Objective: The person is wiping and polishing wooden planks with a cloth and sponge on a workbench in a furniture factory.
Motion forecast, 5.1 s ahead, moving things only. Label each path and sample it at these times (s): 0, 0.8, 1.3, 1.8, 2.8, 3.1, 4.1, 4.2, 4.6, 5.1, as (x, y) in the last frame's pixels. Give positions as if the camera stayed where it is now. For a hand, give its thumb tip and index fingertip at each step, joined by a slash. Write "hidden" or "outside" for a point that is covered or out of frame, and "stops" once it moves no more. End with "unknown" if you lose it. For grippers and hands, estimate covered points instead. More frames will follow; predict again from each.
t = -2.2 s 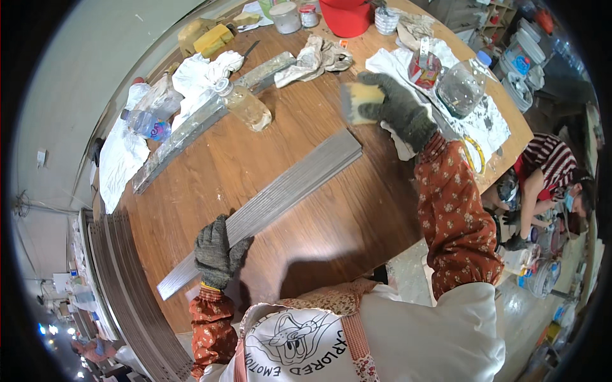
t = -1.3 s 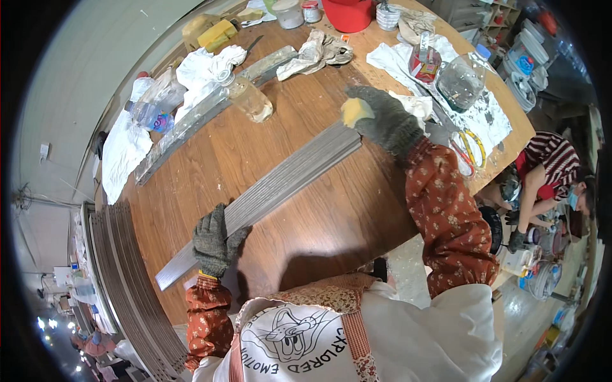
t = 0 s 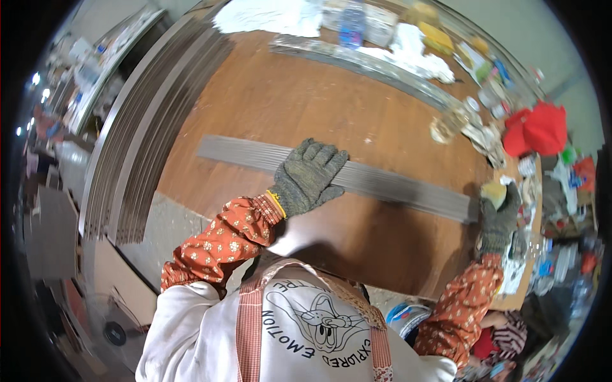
yellow sponge: (493, 193) (211, 134) (213, 124) (242, 94) (197, 134) (257, 89) (483, 216) (493, 218) (491, 211) (488, 206)
grey wood-grain plank: (349, 177) (283, 158) (337, 157) (314, 157) (300, 160) (289, 157) (407, 186) (411, 184) (385, 167) (254, 105)
left hand: (339, 191)/(341, 153) (329, 151)/(336, 138) (366, 169)/(382, 162) (367, 180)/(373, 166) (363, 144)/(367, 141) (334, 153)/(336, 157) (372, 193)/(373, 155) (374, 190)/(375, 152) (365, 184)/(360, 148) (228, 133)/(209, 120)
right hand: (482, 193)/(507, 178) (218, 137)/(200, 124) (216, 122)/(205, 107) (249, 99)/(230, 72) (199, 132)/(188, 117) (259, 95)/(257, 69) (475, 220)/(495, 212) (488, 223)/(506, 216) (489, 216)/(506, 210) (485, 210)/(501, 206)

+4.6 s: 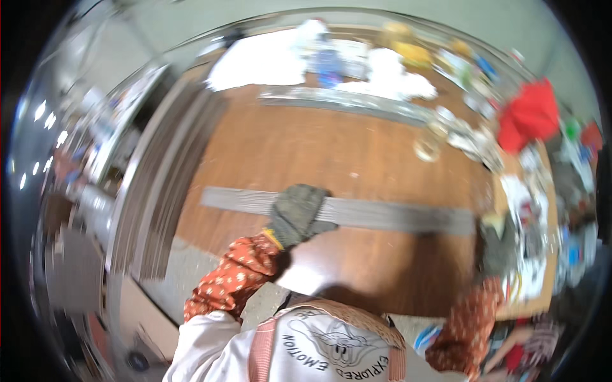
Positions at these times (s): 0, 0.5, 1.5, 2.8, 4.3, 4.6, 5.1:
yellow sponge: (492, 223) (490, 217) (468, 255) (481, 192) (441, 189) (300, 156) (236, 150)
grey wood-grain plank: (342, 211) (225, 174) (174, 159) stops
grey wood-grain plank: hidden (333, 201) (347, 206) (364, 202) (332, 194) (306, 186) (339, 184)
left hand: (336, 228)/(326, 193) (207, 197)/(190, 188) (332, 218)/(331, 184) (308, 216)/(306, 186) (334, 208)/(327, 175) (339, 193)/(336, 178) (358, 201)/(367, 190)
right hand: (490, 230)/(510, 216) (486, 224)/(504, 214) (460, 259)/(486, 254) (478, 193)/(493, 179) (433, 198)/(450, 177) (290, 167)/(293, 138) (227, 157)/(221, 141)

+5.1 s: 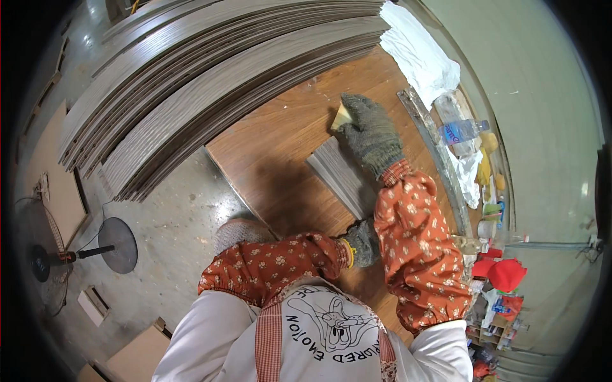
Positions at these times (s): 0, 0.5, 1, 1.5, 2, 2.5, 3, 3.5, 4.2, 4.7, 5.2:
yellow sponge: (341, 117) (401, 185) (459, 292) (462, 283) stops
grey wood-grain plank: (361, 202) (384, 233) (401, 252) (398, 246) (393, 238) (403, 244) (426, 271) (399, 243) (422, 263) stops
crumpled white cloth: (435, 314) (435, 314) (435, 314) (456, 300) (421, 246) (373, 182) (410, 257) (332, 189) (370, 225) (403, 244) (423, 233)
clear bottle of yellowish liquid: (468, 244) (468, 244) (468, 244) (468, 244) (468, 244) (468, 244) (468, 244) (468, 244) (459, 231) (428, 259) (433, 232)
left hand: (365, 229)/(379, 227) (347, 212)/(362, 200) (329, 192)/(351, 166) (330, 179)/(340, 155) (327, 161)/(330, 148) (336, 165)/(346, 141) (407, 251)/(412, 235) (340, 196)/(337, 173) (367, 226)/(367, 205) (406, 234)/(406, 217) (420, 224)/(422, 208)
right hand: (340, 124)/(344, 99) (403, 198)/(423, 177) (457, 293)/(476, 300) (446, 305)/(452, 305) (411, 249)/(419, 239) (374, 191)/(376, 173) (419, 260)/(430, 237) (420, 260)/(433, 253) (448, 224)/(466, 223) (416, 254)/(428, 233) (409, 230)/(422, 213)

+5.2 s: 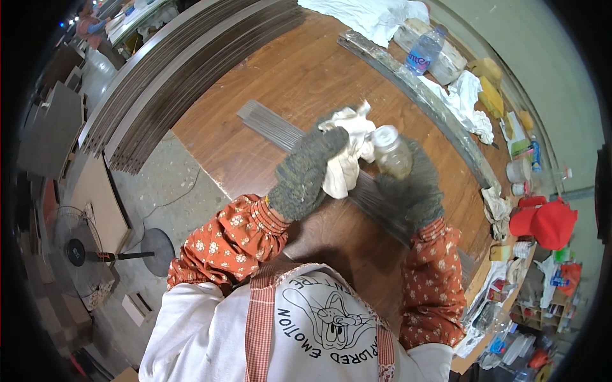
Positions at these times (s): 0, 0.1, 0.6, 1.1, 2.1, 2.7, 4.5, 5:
grey wood-grain plank: (368, 196) (368, 196) (368, 196) (380, 187) (362, 181) (350, 177) (347, 186) (325, 166)
crumpled white cloth: (348, 146) (337, 137) (251, 128) (335, 155) (301, 146) (244, 120) (332, 142) (408, 166)
clear bottle of yellowish liquid: (392, 155) (416, 144) (471, 187) stops
left hand: (340, 134)/(355, 123) (319, 123)/(330, 105) (247, 117)/(240, 103) (336, 160)/(343, 152) (309, 168)/(319, 144) (260, 143)/(256, 116) (305, 122)/(325, 115) (289, 131)/(288, 114)
right hand: (372, 170)/(383, 142) (394, 152)/(411, 135) (456, 188)/(479, 184) (386, 226)/(413, 203) (386, 223)/(413, 201) (385, 223)/(413, 203) (370, 211)/(400, 186) (392, 178)/(422, 162)

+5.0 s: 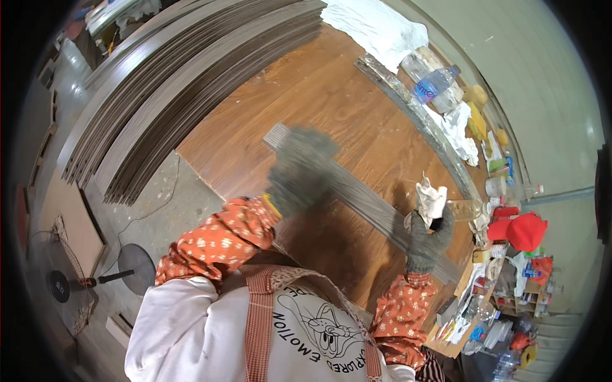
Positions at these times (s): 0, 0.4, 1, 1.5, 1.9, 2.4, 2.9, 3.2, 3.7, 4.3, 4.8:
grey wood-grain plank: (365, 202) (339, 182) (363, 200) (381, 215) (384, 219) (375, 218) (375, 220) (378, 220) (367, 216) (376, 223) (369, 223)
crumpled white cloth: (430, 202) (353, 177) (388, 203) (438, 237) (506, 238) (473, 188) (475, 255) (494, 207) (447, 203) (281, 176) (285, 177)
clear bottle of yellowish liquid: (463, 210) (463, 210) (463, 210) (463, 210) (463, 210) (460, 208) (497, 219) (467, 210) (468, 200) stops
left hand: (326, 164)/(328, 147) (286, 150)/(283, 141) (276, 141)/(272, 133) (312, 185)/(324, 152) (311, 187)/(323, 153) (264, 180)/(276, 146) (257, 171)/(255, 166) (264, 171)/(268, 165) (266, 172)/(269, 170) (265, 181)/(269, 166) (255, 187)/(259, 168)
right hand: (417, 211)/(441, 198) (347, 192)/(359, 171) (388, 219)/(393, 198) (436, 243)/(444, 239) (505, 244)/(501, 242) (471, 202)/(481, 185) (492, 249)/(492, 242) (484, 211)/(494, 207) (446, 211)/(458, 197) (289, 201)/(306, 163) (281, 206)/(306, 168)

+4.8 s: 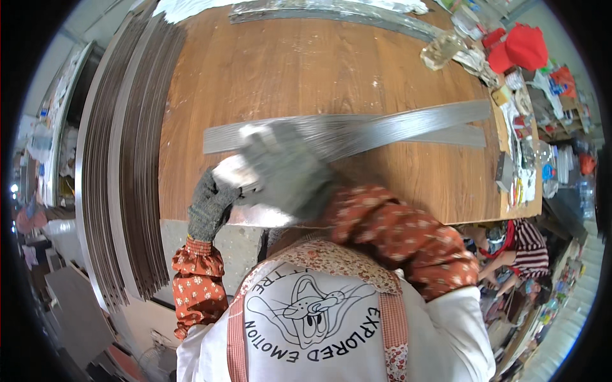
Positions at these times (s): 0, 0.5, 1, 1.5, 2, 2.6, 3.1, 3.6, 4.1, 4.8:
grey wood-grain plank: (354, 139) (344, 138) (366, 129) (380, 125) (398, 124) (360, 129) (393, 125) (383, 122) (401, 125) (366, 124)
crumpled white cloth: (238, 166) (365, 104) (271, 144) (481, 98) (490, 109) (362, 108) (355, 108) (492, 118) (461, 111) (433, 134)
left hand: (234, 191)/(228, 171) (230, 187)/(230, 171) (223, 191)/(221, 172) (200, 174)/(191, 154) (257, 146)/(247, 103) (284, 147)/(270, 110) (280, 145)/(268, 112) (277, 148)/(264, 111) (390, 143)/(386, 106) (438, 147)/(438, 106)
right hand: (257, 190)/(249, 144) (369, 125)/(369, 97) (290, 155)/(288, 115) (488, 104)/(489, 101) (495, 115)/(498, 109) (376, 121)/(381, 101) (373, 124)/(386, 100) (494, 126)/(504, 121) (463, 126)/(474, 110) (413, 131)/(424, 90)

